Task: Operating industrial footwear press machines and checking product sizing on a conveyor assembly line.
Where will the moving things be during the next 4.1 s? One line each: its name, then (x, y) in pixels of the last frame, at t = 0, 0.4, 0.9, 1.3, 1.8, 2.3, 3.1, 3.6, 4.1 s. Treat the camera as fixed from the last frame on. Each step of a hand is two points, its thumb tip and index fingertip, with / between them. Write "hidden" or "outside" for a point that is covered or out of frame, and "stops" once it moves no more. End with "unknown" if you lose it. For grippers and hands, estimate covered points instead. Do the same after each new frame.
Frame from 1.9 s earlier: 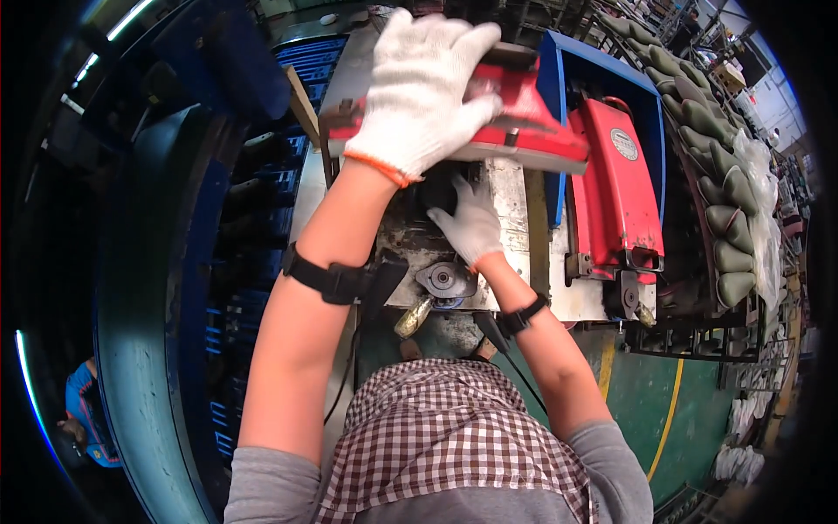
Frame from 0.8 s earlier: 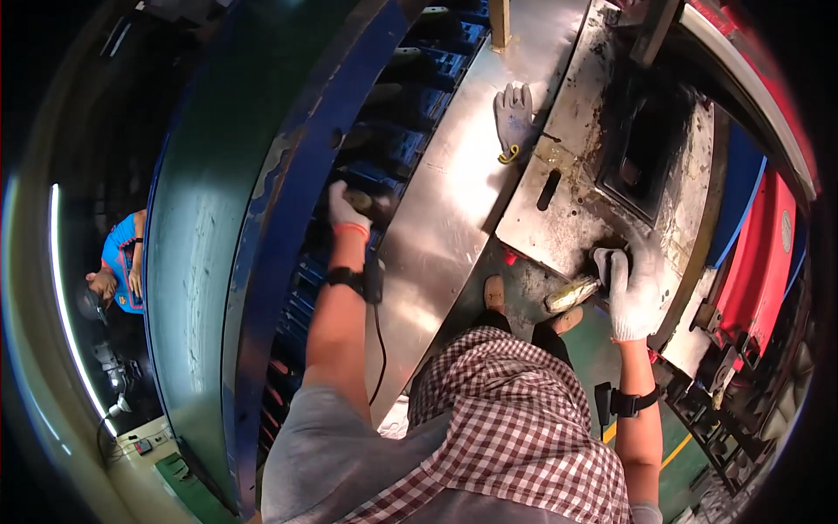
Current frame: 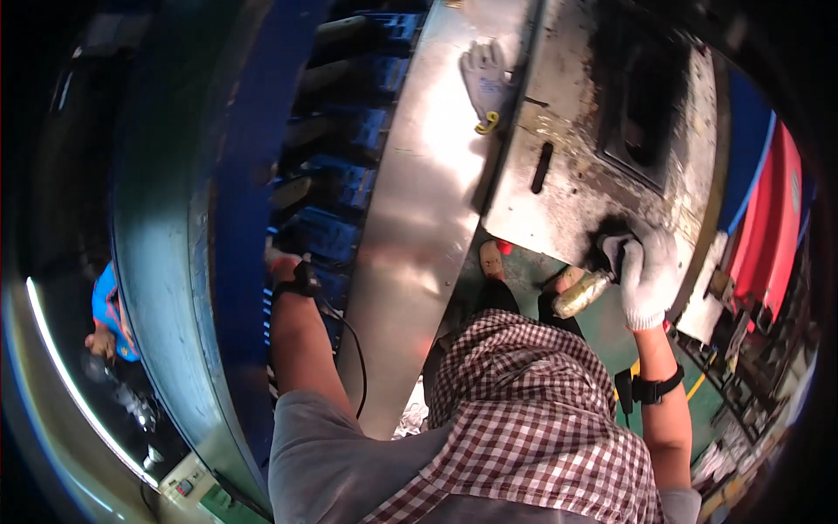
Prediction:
red press lid with dull oval badge: hidden hidden hidden hidden (746, 73) (654, 86) (652, 92) stops
red press lid with bright oval badge: (770, 223) (770, 223) (770, 223) (770, 223) (770, 223) (770, 223) (770, 223) (770, 223) (808, 251)
press latch lever with brass-coloured handle: (592, 284) (592, 284) (592, 284) (592, 284) (592, 284) (585, 278) (622, 255) stops
dark press latch lever with brass-coloured handle: (737, 334) (737, 334) (737, 334) (737, 334) (737, 334) (737, 334) (726, 334) (707, 340) (717, 347)
black leather shoe on a last: hidden (304, 302) (621, 171) (653, 86) (651, 108) hidden hidden hidden hidden
left hand: (269, 247)/(277, 236) (289, 313)/(305, 286) (559, 228)/(521, 143) unknown
right hand: (636, 242)/(635, 220) (629, 238)/(630, 219) (645, 222)/(641, 153) (615, 102)/(652, 73) (661, 159)/(676, 139) (569, 305)/(555, 275) (727, 316)/(728, 315) (693, 348)/(698, 340) (734, 256)/(740, 243)

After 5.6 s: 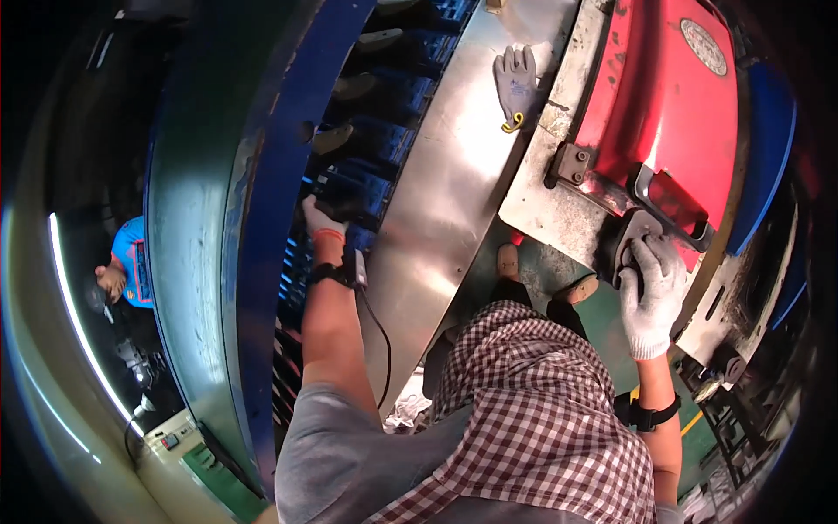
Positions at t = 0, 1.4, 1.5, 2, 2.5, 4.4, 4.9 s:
black leather shoe on a last: (338, 199) (335, 190) (336, 192) hidden hidden (370, 175) (370, 175)
black leather shoe on a last: hidden hidden hidden hidden hidden (365, 252) (574, 227)
left hand: (311, 194)/(324, 193) (326, 176)/(332, 181) (325, 177)/(331, 184) (396, 208)/(376, 202) (539, 129)/(531, 125) (370, 260)/(367, 251) (535, 316)/(561, 251)
right hand: (632, 273)/(638, 242) (632, 271)/(641, 244) (631, 271)/(639, 245) (628, 269)/(638, 260) (614, 257)/(629, 236) (664, 272)/(670, 250) (614, 328)/(642, 255)

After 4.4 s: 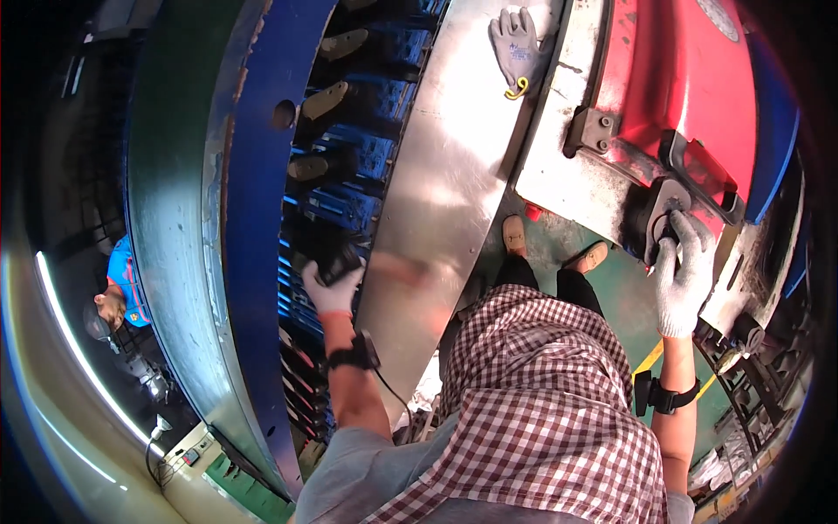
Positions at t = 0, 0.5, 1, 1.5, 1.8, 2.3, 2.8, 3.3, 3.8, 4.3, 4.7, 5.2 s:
red press lid with bright oval badge: hidden hidden hidden hidden hidden (801, 212) (786, 203) (792, 221) stops
press latch lever with brass-coloured handle: (663, 225) (663, 225) (663, 225) (663, 225) (663, 225) (663, 225) (663, 225) (663, 225) (634, 256) (623, 234) (626, 237) (589, 267)
black leather shoe on a last: (325, 252) (556, 194) (785, 268) (781, 220) (781, 221) hidden hidden hidden hidden hidden hidden hidden
left hand: (330, 261)/(327, 250) (515, 316)/(543, 228) unknown
right hand: (672, 243)/(678, 216) (621, 322)/(648, 224) (774, 300)/(787, 273) (768, 225)/(787, 216) (773, 232)/(788, 228) (715, 352)/(706, 345) (739, 367)/(729, 356) (686, 313)/(681, 308) (596, 261)/(603, 223) (588, 243)/(594, 226) (596, 238)/(597, 241) (566, 225)/(548, 241)

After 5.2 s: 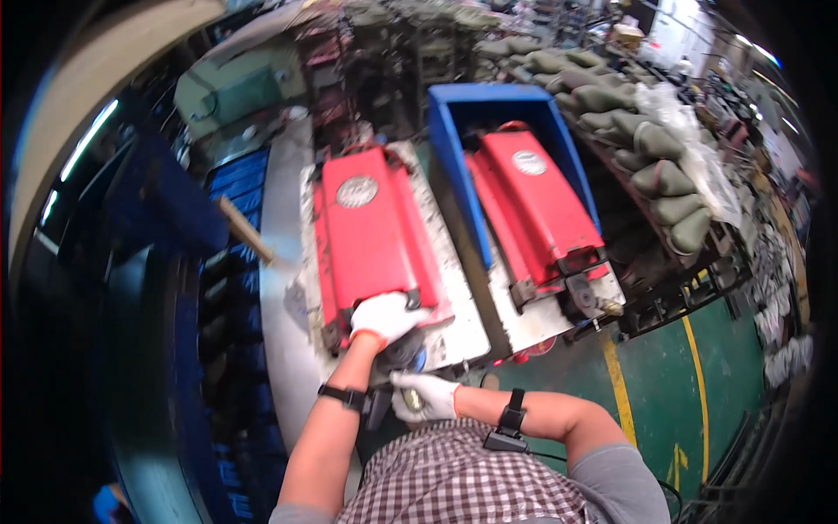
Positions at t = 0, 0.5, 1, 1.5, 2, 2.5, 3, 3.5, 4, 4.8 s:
red press lid with dull oval badge: (373, 238) (361, 233) (359, 175) (340, 189) stops
press latch lever with brass-coloured handle: (407, 383) (379, 375) stops
black leather shoe on a last: hidden hidden (362, 276) (234, 381) (253, 435) (256, 433) (243, 421) (238, 422) (232, 401) (232, 401)
left hand: (428, 315)/(404, 314) (405, 288)/(386, 281) (346, 205)/(327, 158) (270, 389)/(290, 363) (233, 441)/(241, 436) (242, 434)/(252, 433) (233, 419)/(244, 421) (221, 415)/(233, 418) (290, 402)/(269, 398) (279, 435)/(266, 446)
right hand: (390, 374)/(392, 388) (399, 376)/(408, 380) (364, 286)/(372, 241) (340, 389)/(325, 345) (390, 351)/(388, 338) (395, 341)/(391, 327) (401, 338)/(393, 327) (405, 338)/(401, 325) (390, 348)/(395, 339) (401, 330)/(407, 330)

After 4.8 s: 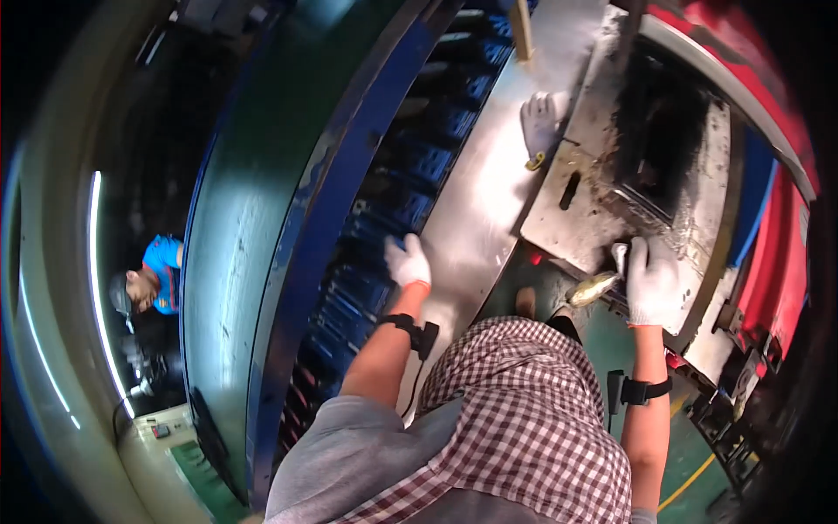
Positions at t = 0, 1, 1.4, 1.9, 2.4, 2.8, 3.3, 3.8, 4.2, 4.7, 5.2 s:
red press lid with dull oval badge: (740, 72) (740, 72) (740, 72) (740, 72) (715, 87) (679, 131) (664, 131) stops
press latch lever with brass-coloured handle: (601, 283) (601, 283) (601, 283) (601, 283) (601, 283) (601, 283) (605, 298) (628, 276) stops
dark press latch lever with brass-coloured handle: (744, 390) (744, 390) (744, 390) (744, 390) (744, 390) (744, 390) (744, 390) (744, 390) (730, 375) (731, 378) (718, 385)
black leather shoe on a last: hidden (343, 269) (530, 212) (654, 144) (653, 156) hidden hidden hidden hidden hidden hidden
left hand: (412, 235)/(387, 235) (333, 272)/(349, 264) (483, 255)/(518, 234) (676, 91)/outside unknown
right hand: (639, 243)/(640, 246) (626, 253)/(632, 250) (577, 256)/(593, 199) (635, 149)/(667, 124) (672, 193)/(687, 183) (588, 331)/(583, 308) (585, 280)/(568, 287) (737, 355)/(742, 343) (737, 371)/(732, 371) (738, 370)/(730, 371) (698, 391)/(700, 388)

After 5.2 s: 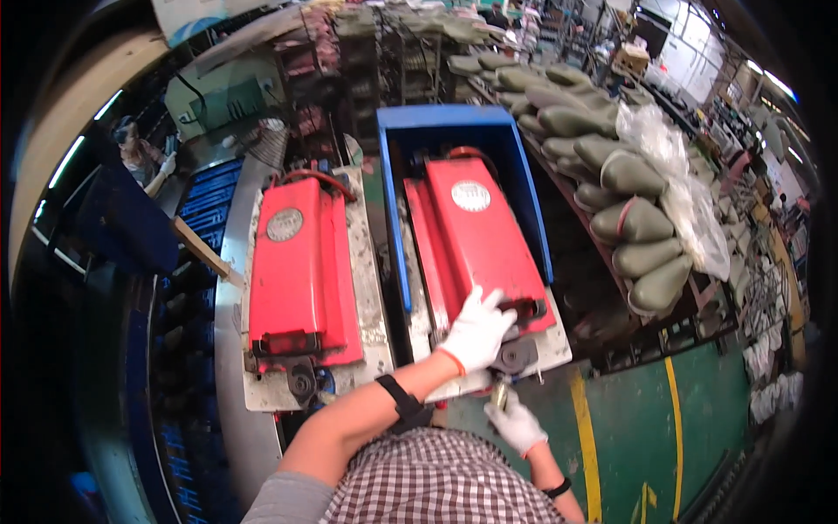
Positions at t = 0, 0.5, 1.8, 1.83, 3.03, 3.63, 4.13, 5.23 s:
red press lid with bright oval badge: (478, 242) (529, 209) hidden hidden (387, 179) stops
black leather shoe on a last: hidden (481, 290) (216, 432) (213, 434) (185, 426) stops
grey work glove with yellow cuff: (243, 323) (243, 323) (243, 323) (243, 323) (243, 323) (243, 323) (243, 323) (253, 418)
left hand: (503, 331)/(508, 318) (528, 220)/(547, 174) (207, 432)/(209, 425) (203, 432)/(207, 428) (275, 423)/(257, 408) (280, 427)/(268, 413) (260, 409)/(250, 396) (238, 409)/(242, 408)
right hand: (492, 401)/(505, 391) (480, 298)/(502, 265) (325, 384)/(313, 363) (328, 383)/(315, 363) (332, 376)/(324, 362) (334, 371)/(330, 362) stops

